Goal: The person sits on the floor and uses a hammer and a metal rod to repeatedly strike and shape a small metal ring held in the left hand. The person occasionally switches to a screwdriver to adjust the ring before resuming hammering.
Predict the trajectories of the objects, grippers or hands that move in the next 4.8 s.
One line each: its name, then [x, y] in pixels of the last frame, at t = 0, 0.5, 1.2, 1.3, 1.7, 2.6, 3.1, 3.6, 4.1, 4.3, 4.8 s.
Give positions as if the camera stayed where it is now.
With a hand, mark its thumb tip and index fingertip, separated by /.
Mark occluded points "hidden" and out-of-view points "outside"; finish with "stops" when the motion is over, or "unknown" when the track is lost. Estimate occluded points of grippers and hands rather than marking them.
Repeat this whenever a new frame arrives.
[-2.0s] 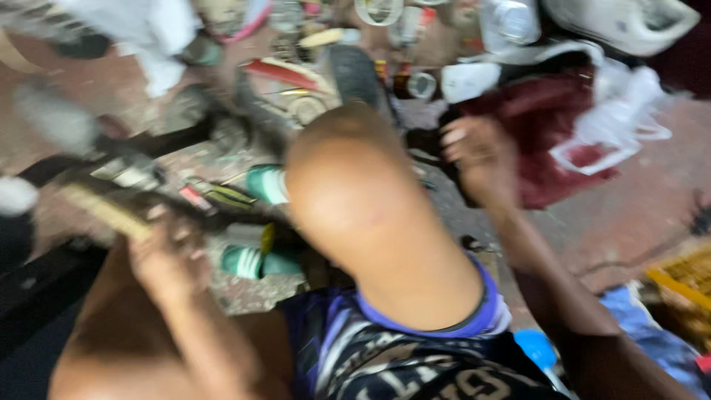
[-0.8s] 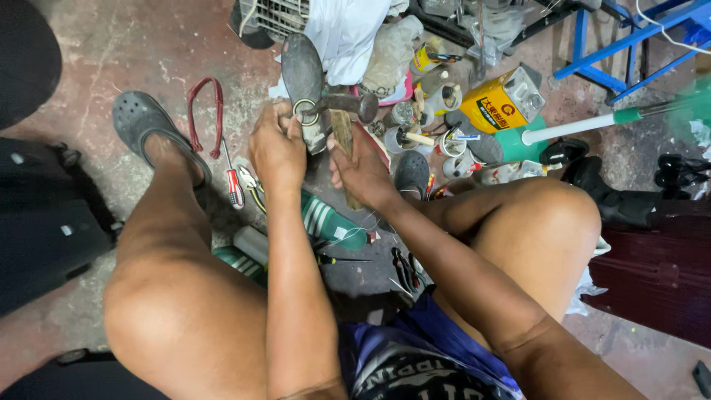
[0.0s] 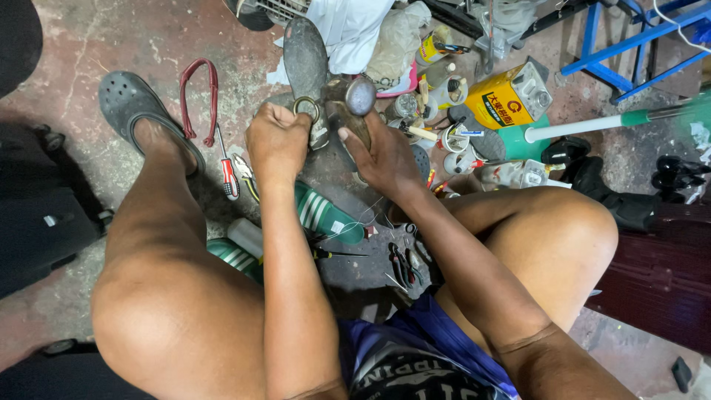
wooden-handled hammer: [355, 124] [341, 102] [337, 112] [337, 116] [339, 117] [338, 114] [341, 108] [322, 135] [339, 119] [344, 118] [348, 121]
left hand: [303, 115]/[292, 124] [301, 111]/[295, 120] [291, 103]/[292, 110] [293, 108]/[290, 115] [291, 102]/[290, 110] [290, 113]/[295, 115] [291, 106]/[294, 115] [280, 107]/[284, 111] [290, 106]/[288, 116] [292, 105]/[294, 113] [294, 103]/[299, 108]
right hand: [346, 135]/[353, 115] [340, 119]/[352, 101] [344, 128]/[356, 104] [344, 133]/[355, 109] [342, 133]/[357, 109] [336, 133]/[347, 108] [341, 126]/[355, 90] [314, 127]/[315, 97] [336, 133]/[348, 108] [341, 131]/[351, 108] [344, 136]/[357, 119]

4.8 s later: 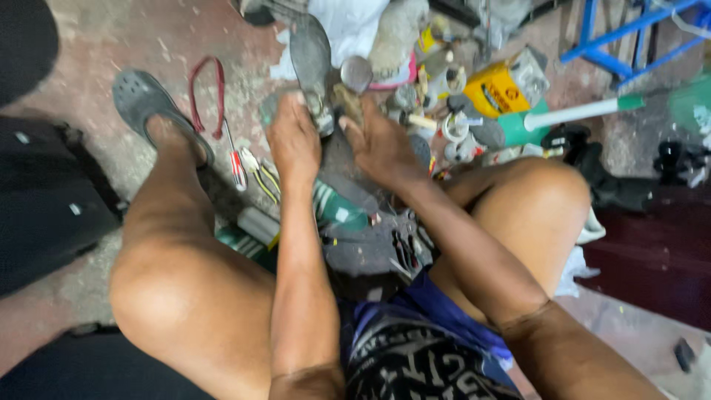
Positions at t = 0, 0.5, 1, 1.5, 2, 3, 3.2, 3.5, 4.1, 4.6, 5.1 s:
small brass ring: [310, 104] [306, 104] [355, 111] [278, 125] [161, 146] [179, 141] [179, 146] [203, 132] [238, 109] [305, 147] [310, 138]
wooden-handled hammer: [350, 106] [365, 105] [428, 98] [379, 142] hidden hidden hidden [382, 254] stops
thin T-shaped metal rod hammer: hidden hidden hidden hidden [324, 263] [324, 263] [328, 265] [341, 252] [360, 247] [439, 191] [404, 177]
left hand: [299, 95]/[303, 99] [294, 97]/[306, 109] [350, 118]/[347, 97] [276, 96]/[276, 102] [200, 145]/[207, 153] [188, 143]/[209, 157] [187, 153]/[211, 166] [185, 142]/[213, 156] [216, 88]/[237, 115] [296, 124]/[309, 124] [301, 120]/[306, 115]
right hand: [346, 126]/[359, 109] [344, 117]/[350, 110] [375, 124]/[391, 92] [369, 166]/[365, 152] [368, 275]/[365, 275] [321, 269]/[326, 253] [318, 271]/[322, 252] [321, 248]/[327, 237] [338, 244]/[340, 253] [413, 211]/[418, 192] [375, 195]/[382, 179]

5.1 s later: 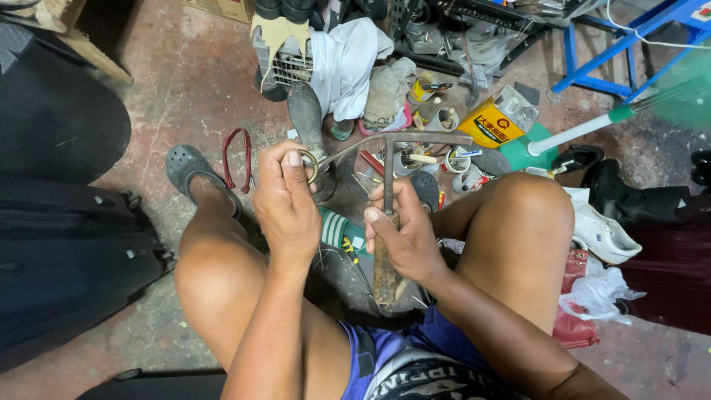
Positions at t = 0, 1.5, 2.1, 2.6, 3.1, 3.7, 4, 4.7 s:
small brass ring: [303, 167] [308, 158] [311, 154] [313, 153] [316, 148] [295, 144] [283, 141] [292, 146]
thin T-shaped metal rod hammer: [389, 194] [342, 177] [343, 175] [345, 176] [350, 171] [368, 174] [373, 277] [382, 302]
yellow and black screwdriver: [354, 259] [354, 259] [354, 259] [354, 259] [354, 259] [354, 259] [354, 259] [351, 239]
left hand: [293, 153]/[300, 150] [303, 149]/[298, 153] [298, 148]/[300, 157] [299, 149]/[301, 155] [302, 150]/[304, 150] [292, 144]/[292, 148] [273, 138]/[280, 144] [272, 135]/[287, 146]
right hand: [367, 214]/[374, 200] [341, 187]/[344, 171] [344, 186]/[347, 173] [344, 189]/[348, 174] [348, 187]/[352, 176] [358, 187]/[358, 183] [372, 282]/[356, 268] [351, 257]/[361, 244]

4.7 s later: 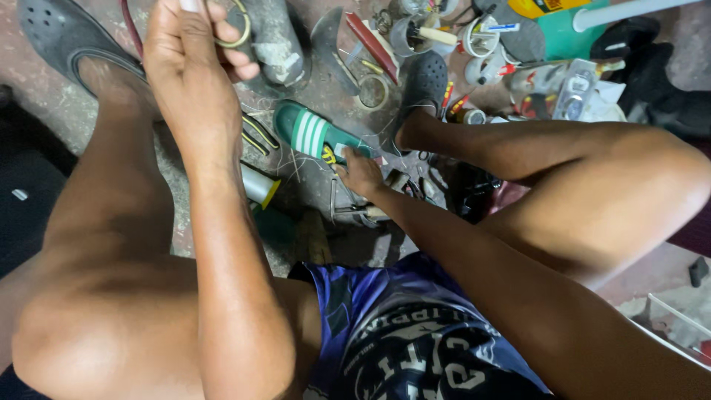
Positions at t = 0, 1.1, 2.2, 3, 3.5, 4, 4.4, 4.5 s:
small brass ring: [229, 22] [309, 58] hidden [198, 59] [46, 98] [75, 53] [59, 81] [53, 90]
yellow and black screwdriver: [332, 167] outside [670, 73] [505, 145] [347, 258] [290, 237] [275, 272] [277, 278]
left hand: [186, 0]/[219, 21] [296, 48]/[310, 20] unknown
right hand: [329, 164]/[340, 147] outside outside [541, 94]/[587, 45] [366, 201]/[354, 146] [310, 200]/[296, 143] [297, 212]/[281, 153] [299, 218]/[283, 158]

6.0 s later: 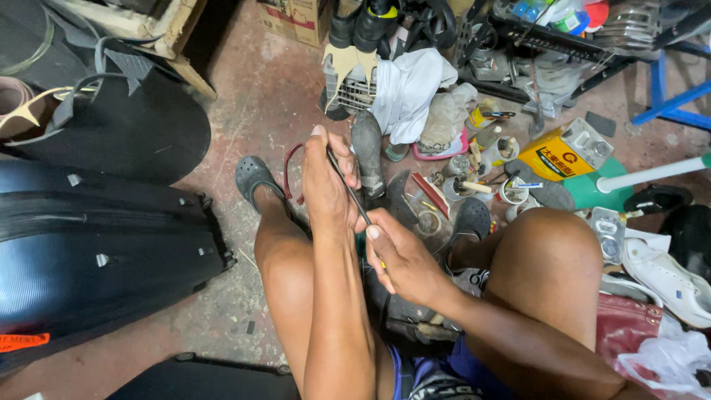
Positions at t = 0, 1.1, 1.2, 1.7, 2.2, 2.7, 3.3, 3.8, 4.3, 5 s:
small brass ring: hidden [378, 171] [373, 167] [347, 156] [340, 149] [349, 150] [378, 155] [391, 154] stops
wooden-handled hammer: [443, 306] [443, 306] [443, 306] [443, 306] [443, 306] [443, 306] [434, 332] [514, 313] outside [461, 159]
yellow and black screwdriver: [369, 226] hidden hidden [376, 181] [374, 174] [379, 176] hidden hidden hidden hidden
left hand: [310, 129]/[336, 152] [399, 154]/[390, 160] [395, 151]/[387, 158] [359, 132]/[358, 147] [354, 132]/[349, 140] [374, 138]/[360, 154] [404, 146]/[387, 158] [383, 125]/[396, 139] [384, 124]/[402, 124] [387, 126]/[401, 118]
right hand: [372, 227]/[359, 230] [368, 200]/[370, 184] [366, 201]/[367, 186] [388, 201]/[391, 178] outside/[538, 399] [524, 327]/[534, 328] [486, 335]/[496, 337] [492, 329]/[503, 333] [678, 259]/[685, 263] [449, 186]/[455, 166]

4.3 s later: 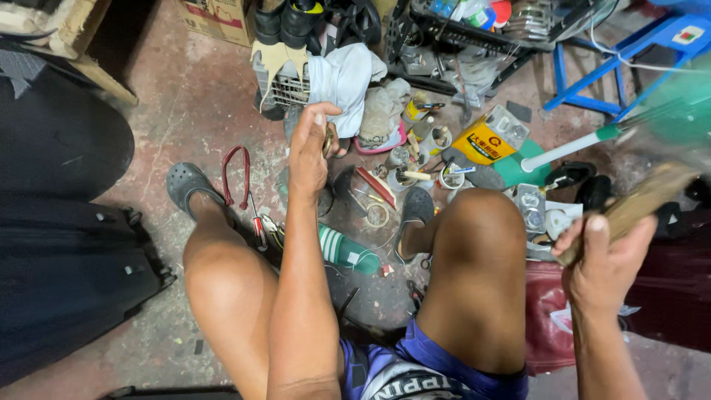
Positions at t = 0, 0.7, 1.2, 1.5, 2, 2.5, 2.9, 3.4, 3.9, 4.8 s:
small brass ring: [328, 140] [330, 142] [330, 145] [329, 139] [329, 130] [330, 136] [330, 141] [330, 141] [329, 143] [357, 140]
wooden-handled hammer: [628, 209] [394, 142] [381, 139] [408, 142] [381, 172] [377, 168] [395, 142] [393, 137] [400, 129] [402, 112]
left hand: [317, 115]/[337, 115] [321, 117]/[336, 109] [322, 116]/[339, 113] [322, 113]/[337, 112] [321, 112]/[335, 115] [319, 112]/[335, 113] [321, 119]/[335, 135] [322, 119]/[334, 133] [323, 119]/[335, 130] [336, 120]/[347, 130]
right hand: [588, 219]/[594, 222] [386, 171]/[390, 152] [386, 161]/[391, 140] [400, 176]/[406, 157] [379, 198]/[384, 173] [383, 196]/[384, 171] [391, 176]/[392, 169] [386, 171]/[391, 153] [386, 167]/[388, 146] [364, 148]/[384, 121]

